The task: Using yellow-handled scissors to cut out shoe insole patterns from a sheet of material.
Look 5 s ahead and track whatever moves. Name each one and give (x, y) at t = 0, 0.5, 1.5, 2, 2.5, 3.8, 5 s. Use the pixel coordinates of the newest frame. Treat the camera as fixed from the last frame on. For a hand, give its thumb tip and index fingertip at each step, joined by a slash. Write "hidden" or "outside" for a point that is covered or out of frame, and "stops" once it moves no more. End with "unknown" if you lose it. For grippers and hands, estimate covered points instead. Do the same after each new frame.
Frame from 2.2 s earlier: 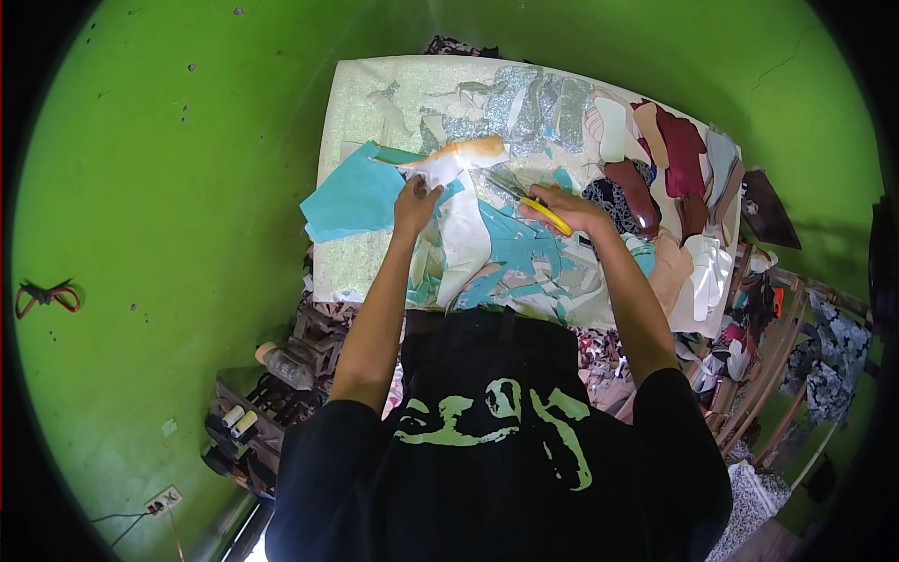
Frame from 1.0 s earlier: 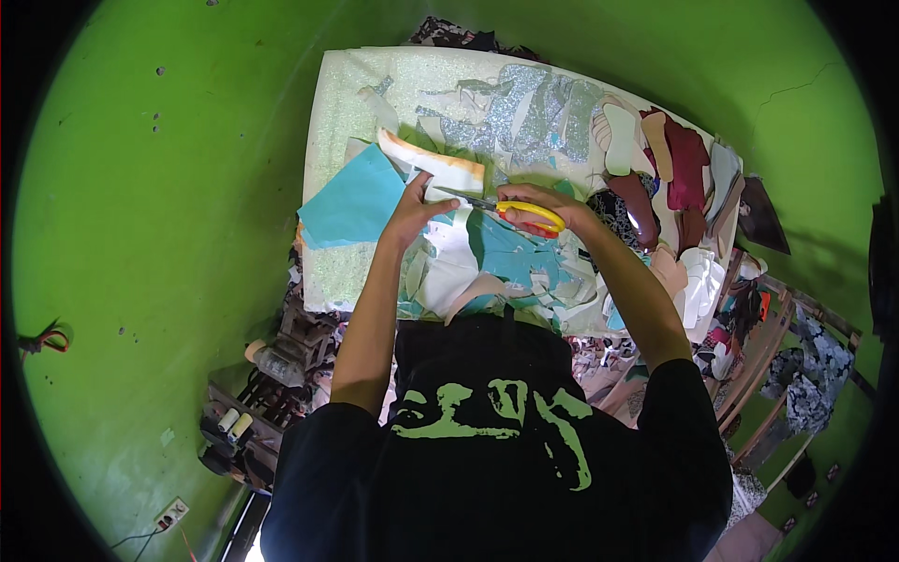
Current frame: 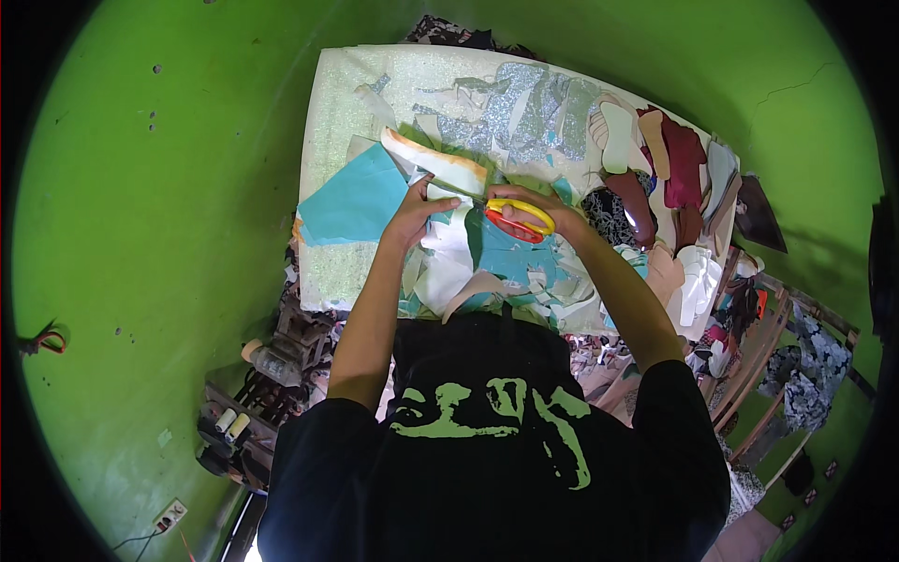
yellow and red handled scissors: (494, 209) (486, 212) (520, 206) (537, 221) stops
white sheet of material: (448, 244) (445, 247) (457, 235) (453, 233) (418, 213) (422, 204) (418, 225)
pink insole template: (476, 285) (476, 285) (476, 285) (476, 285) (476, 285) (477, 285) (441, 233)
left hand: (460, 205)/(453, 176) (460, 211)/(450, 181) (460, 203)/(455, 174) (444, 187)/(439, 171) (381, 172)/(368, 164) (403, 213)/(407, 207) (435, 226)/(433, 195)
right hand: (497, 215)/(498, 216) (492, 214)/(488, 222) (504, 239)/(525, 203) (503, 253)/(512, 227) (466, 279)/(464, 248) (488, 294)/(491, 271) (450, 257)/(450, 262)

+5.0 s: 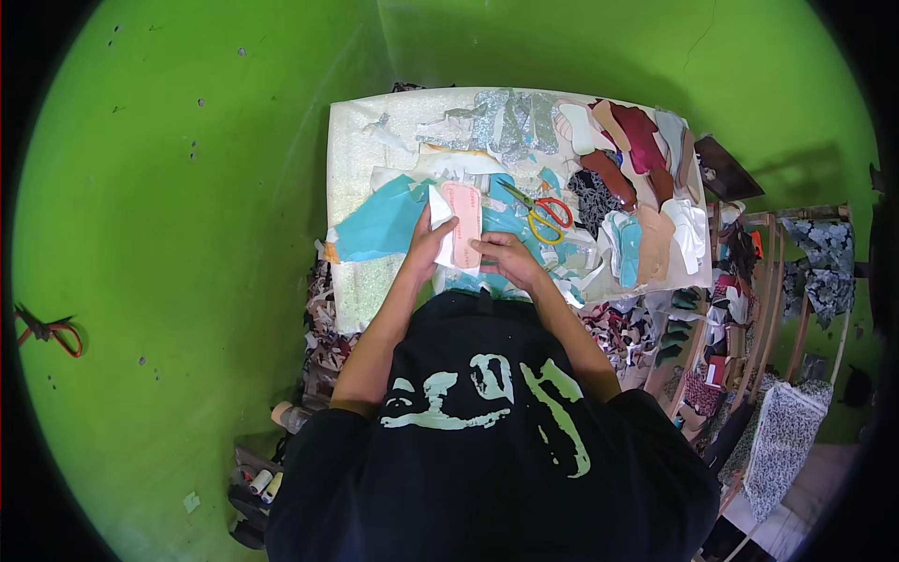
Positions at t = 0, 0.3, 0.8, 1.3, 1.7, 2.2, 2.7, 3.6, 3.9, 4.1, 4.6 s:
yellow and red handled scissors: (537, 209) (537, 209) (537, 209) (537, 209) (530, 209) (541, 251) (509, 280) (495, 266) stops
white sheet of material: (441, 225) (445, 234) (442, 238) (450, 228) (453, 245) (443, 233) (453, 218) (451, 203) (451, 205) (451, 220) (450, 236)
pink insole template: (462, 225) (458, 225) (457, 236) (458, 259) (448, 268) (418, 256) (416, 237) (414, 216) (411, 215) (415, 218) (417, 229)
left hand: (456, 219)/(448, 199) (438, 208)/(460, 205) (430, 211)/(455, 209) (445, 239)/(450, 235) (448, 253)/(445, 242) (430, 237)/(425, 212) (439, 221)/(446, 190) (437, 198)/(447, 173) (437, 197)/(446, 171) (441, 204)/(450, 177) (449, 220)/(461, 192)
right hand: (475, 240)/(475, 247) (469, 244)/(478, 253) (467, 254)/(466, 239) (500, 253)/(501, 231) (544, 223)/(539, 200) (542, 266)/(535, 242) (531, 303)/(501, 282) (514, 284)/(497, 277) (496, 280)/(503, 274) stops

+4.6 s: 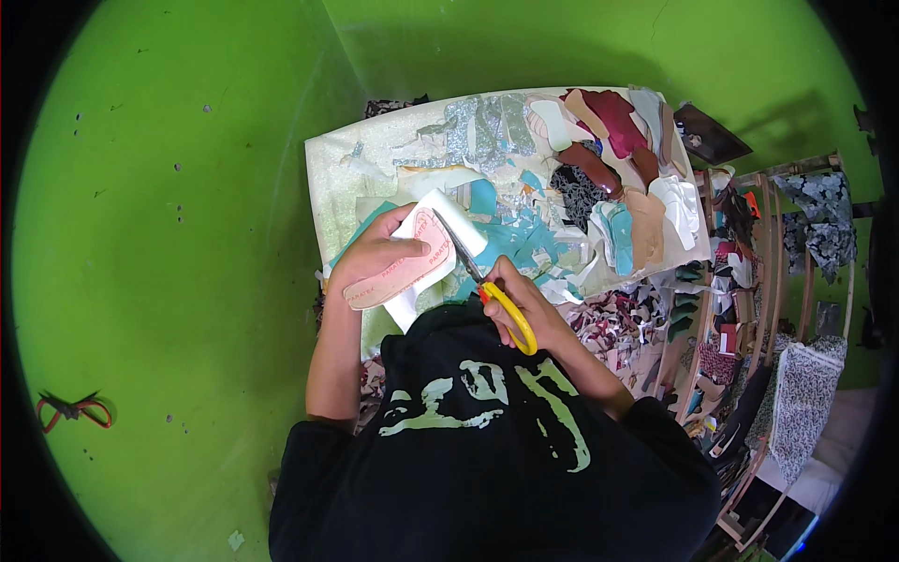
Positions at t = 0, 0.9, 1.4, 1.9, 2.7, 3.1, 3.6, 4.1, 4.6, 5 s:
yellow and red handled scissors: (486, 287) (485, 279) (489, 273) (485, 240) (469, 243) (487, 223) (509, 234) (469, 267) (480, 260) (483, 266)
white sheet of material: (434, 264) (413, 288) (413, 294) (453, 279) (419, 263) (452, 285) (415, 238) (417, 220) (400, 201) (395, 185)
pink insole template: (400, 264) (392, 275) (391, 279) (439, 264) (431, 240) (458, 261) (380, 202) (390, 217) (382, 222) (392, 219)
left hand: (430, 250)/(439, 219) (426, 267)/(440, 237) (425, 276)/(444, 243) (454, 241)/(453, 213) (420, 215)/(401, 195) (429, 277)/(434, 250) (402, 235)/(391, 210) (422, 224)/(416, 211) (418, 227)/(394, 206) (429, 231)/(383, 201)
right hand: (479, 304)/(494, 289) (485, 285)/(490, 287) (488, 279)/(492, 283) (462, 265)/(486, 233) (456, 274)/(470, 246) (488, 248)/(493, 220) (496, 253)/(502, 228) (478, 282)/(457, 269) (469, 277)/(480, 267) (471, 288)/(486, 267)

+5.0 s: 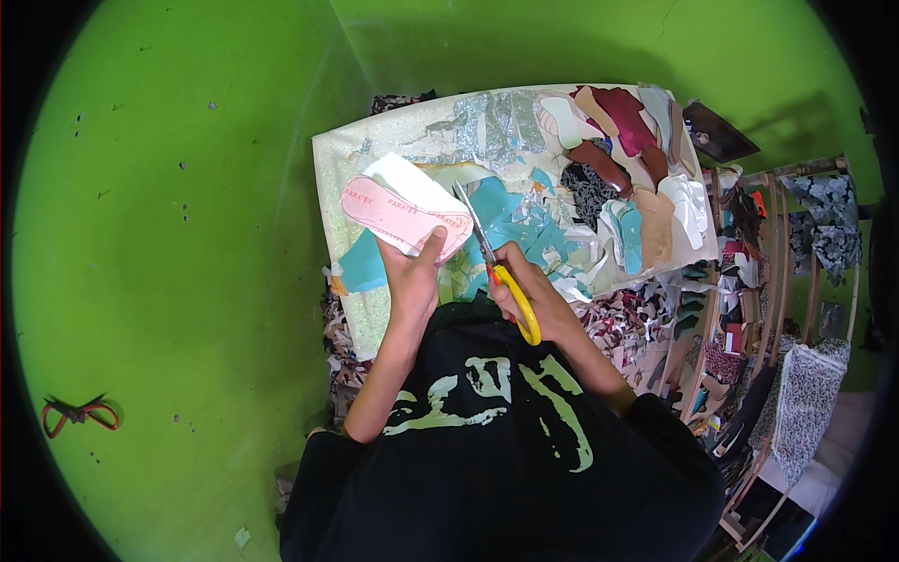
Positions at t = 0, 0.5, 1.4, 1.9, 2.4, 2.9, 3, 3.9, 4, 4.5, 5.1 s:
yellow and red handled scissors: (499, 270) (507, 283) (505, 301) (497, 298) (498, 293) (504, 283) (505, 283) (515, 276) (518, 275) (523, 260) (508, 275)
white sheet of material: (407, 185) (420, 182) (445, 197) (453, 204) (465, 212) (483, 215) (480, 206) (498, 216) (495, 238) (451, 190) (436, 207)
pink insole template: (405, 219) (409, 216) (418, 218) (428, 221) (440, 228) (461, 240) (463, 239) (479, 254) (480, 255) (462, 249) (452, 263)
left hand: (442, 232)/(395, 200) (438, 233)/(401, 197) (440, 251)/(416, 194) (450, 261)/(429, 198) (462, 267)/(450, 213) (474, 279)/(479, 233) (474, 280)/(480, 235) (483, 296)/(494, 247) (484, 296)/(493, 243) (482, 280)/(467, 234) (450, 232)/(458, 228)
right hand: (485, 290)/(499, 269) (505, 307)/(509, 277) (500, 332)/(511, 301) (484, 329)/(502, 297) (480, 314)/(503, 286) (483, 301)/(509, 275) (485, 300)/(510, 276) (497, 288)/(512, 272) (502, 286)/(516, 272) (493, 291)/(513, 260) (486, 305)/(504, 278)

